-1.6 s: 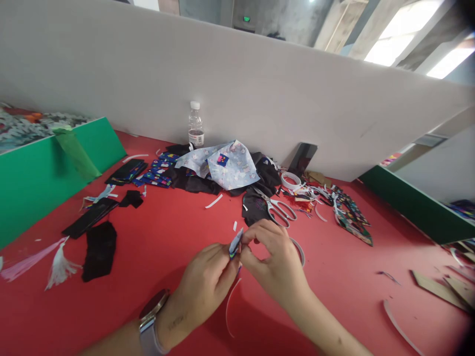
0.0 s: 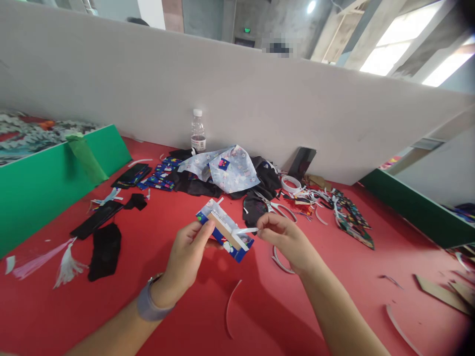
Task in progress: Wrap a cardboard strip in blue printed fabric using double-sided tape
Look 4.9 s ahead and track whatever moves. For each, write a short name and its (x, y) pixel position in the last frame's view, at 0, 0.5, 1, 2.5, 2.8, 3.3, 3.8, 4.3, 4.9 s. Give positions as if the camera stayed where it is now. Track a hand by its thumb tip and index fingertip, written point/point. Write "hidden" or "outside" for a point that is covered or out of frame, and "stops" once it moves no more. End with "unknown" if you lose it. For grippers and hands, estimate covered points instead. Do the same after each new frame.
cardboard strip with blue printed fabric: (225, 230) (210, 215) (222, 238) (232, 259) stops
white tape backing strip: (246, 231) (293, 217) (266, 226) hidden hidden hidden hidden hidden hidden
left hand: (214, 223)/(218, 233) (200, 208)/(199, 215) (215, 219)/(217, 221) (218, 263)/(218, 260) (221, 263)/(221, 265) (218, 268)/(219, 269) (219, 268)/(219, 272) (223, 267)/(223, 270) (222, 258)/(221, 265)
right hand: (260, 232)/(260, 233) (302, 220)/(302, 223) (278, 231)/(269, 228) (248, 264)/(245, 262) (248, 265)/(246, 263) (247, 270)/(246, 268) (248, 268)/(243, 273) (248, 266)/(242, 271) (242, 263)/(242, 266)

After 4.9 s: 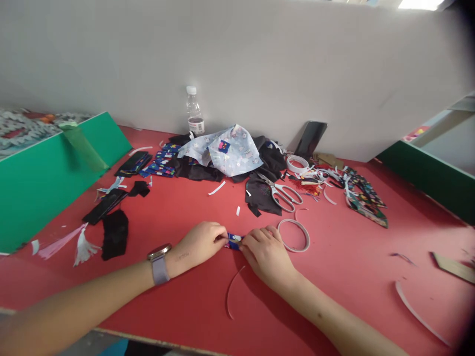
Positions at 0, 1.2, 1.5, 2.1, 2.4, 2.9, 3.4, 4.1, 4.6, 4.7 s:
cardboard strip with blue printed fabric: (235, 241) (237, 242) (238, 243) (243, 245) (241, 244) (249, 247) (247, 245) (250, 245) stops
left hand: (224, 238)/(224, 245) (235, 240)/(234, 247) (238, 241)/(232, 249) (229, 239)/(232, 246) (233, 240)/(233, 245) (240, 241)/(238, 244) (241, 240)/(238, 243) (249, 246)/(240, 238) (250, 246)/(243, 235) (250, 245)/(243, 234)
right hand: (244, 243)/(245, 246) (243, 243)/(246, 246) (244, 243)/(247, 246) (245, 256)/(248, 251) (248, 245)/(250, 250) (263, 243)/(260, 244) (258, 249)/(260, 252) (255, 246)/(259, 245) (258, 293)/(252, 267) (255, 294)/(252, 264)

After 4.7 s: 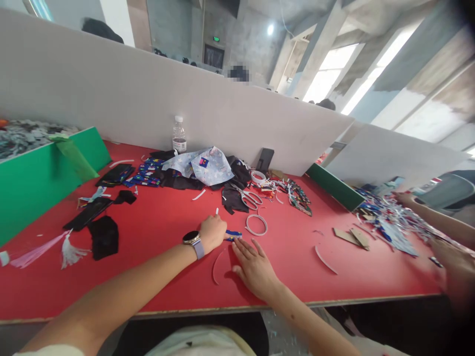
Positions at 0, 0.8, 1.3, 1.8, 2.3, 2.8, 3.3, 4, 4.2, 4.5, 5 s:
cardboard strip with blue printed fabric: (229, 235) (231, 235) (231, 234) (232, 233) (230, 225) (234, 218) (235, 214) (237, 215) (237, 214) (238, 210) (238, 208)
thin roll of double-sided tape: (256, 224) (256, 224) (256, 224) (256, 224) (256, 224) (256, 220) (254, 216) (252, 213) (255, 220) (253, 217) (250, 216)
left hand: (228, 234)/(222, 228) (229, 233)/(227, 228) (227, 233)/(226, 235) (241, 226)/(238, 230) (242, 215)/(238, 225) (245, 209)/(242, 216) (245, 204)/(243, 210) (242, 203)/(246, 211) (242, 203)/(245, 210) (242, 207)/(243, 213) (241, 207)/(244, 214)
right hand: (233, 266)/(230, 246) (252, 240)/(247, 235) (235, 236)/(237, 232) (242, 220)/(244, 229) (253, 230)/(252, 230) (256, 227)/(254, 230) (252, 222)/(249, 221) (258, 217)/(254, 217) (259, 213)/(256, 216) (248, 209)/(247, 213) (246, 206)/(245, 210)

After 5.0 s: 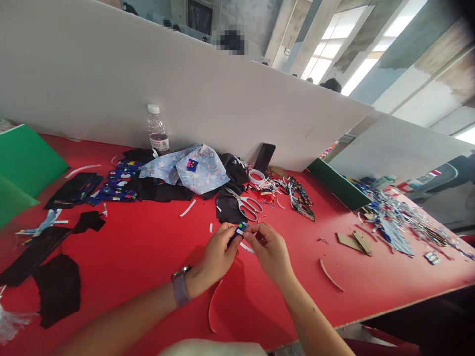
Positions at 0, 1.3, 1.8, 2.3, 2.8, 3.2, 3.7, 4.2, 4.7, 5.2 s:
cardboard strip with blue printed fabric: (237, 235) (237, 237) (238, 237) (235, 247) (239, 255) (236, 257) (235, 265) (236, 259) (235, 255) (237, 253)
thin roll of double-sided tape: (251, 242) (250, 241) (249, 244) (252, 248) (255, 251) (257, 254) (264, 255) (267, 242) stops
left hand: (241, 234)/(243, 241) (238, 228)/(241, 243) (238, 231)/(240, 243) (245, 236)/(243, 241) (250, 243)/(248, 243) (248, 243)/(245, 245) (247, 253)/(243, 256) (242, 247)/(242, 247) (244, 240)/(243, 239) (247, 236)/(245, 237)
right hand: (247, 233)/(245, 237) (250, 237)/(251, 236) (248, 236)/(247, 234) (249, 241)/(250, 245) (253, 243)/(250, 246) (254, 250)/(249, 249) (261, 255)/(256, 247) (262, 254)/(258, 252) (259, 250)/(257, 255) (260, 248)/(254, 255)

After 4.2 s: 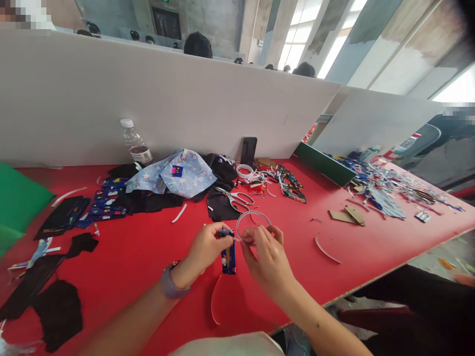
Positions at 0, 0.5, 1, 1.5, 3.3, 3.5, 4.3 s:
cardboard strip with blue printed fabric: (228, 251) (226, 248) (228, 246) (219, 225) hidden (234, 216) (234, 220)
thin roll of double-sided tape: (254, 229) (252, 229) (253, 226) (254, 224) (251, 216) stops
left hand: (232, 239)/(232, 239) (233, 232)/(232, 232) (235, 228)/(233, 230) (217, 209)/(216, 210) unknown
right hand: (250, 242)/(245, 241) (248, 239)/(245, 244) (248, 237)/(243, 244) (246, 236)/(243, 242) (248, 150)/(253, 149) (247, 151)/(251, 150) unknown

